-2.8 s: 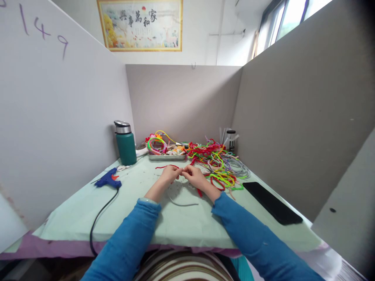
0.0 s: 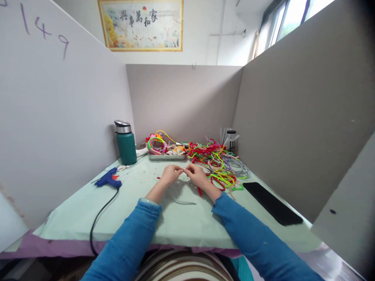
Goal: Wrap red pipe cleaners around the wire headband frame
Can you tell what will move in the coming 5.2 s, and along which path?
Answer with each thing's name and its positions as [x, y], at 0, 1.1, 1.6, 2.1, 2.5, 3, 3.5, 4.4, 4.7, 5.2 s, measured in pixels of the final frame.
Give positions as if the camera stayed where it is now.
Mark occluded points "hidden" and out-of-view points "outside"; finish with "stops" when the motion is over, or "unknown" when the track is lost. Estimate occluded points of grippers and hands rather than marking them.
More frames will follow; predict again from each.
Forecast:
red pipe cleaner: [177, 171] [177, 186] [181, 188] stops

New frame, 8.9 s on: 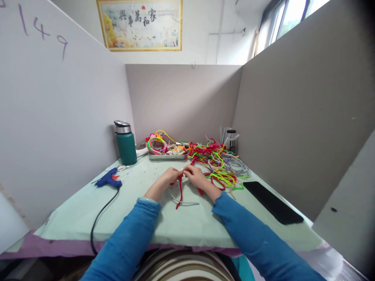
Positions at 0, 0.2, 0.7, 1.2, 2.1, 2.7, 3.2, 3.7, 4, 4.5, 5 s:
red pipe cleaner: [181, 190] [182, 190] [183, 189] [185, 166] [182, 158] [178, 158] [185, 159] [186, 161] [182, 166] [182, 168] [182, 171]

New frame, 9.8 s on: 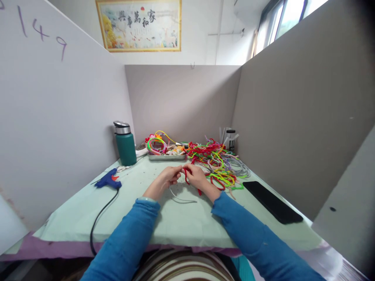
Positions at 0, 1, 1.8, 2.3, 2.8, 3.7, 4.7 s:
red pipe cleaner: [186, 172] [190, 167] [190, 167] [190, 165] [191, 164] [182, 159] [180, 160]

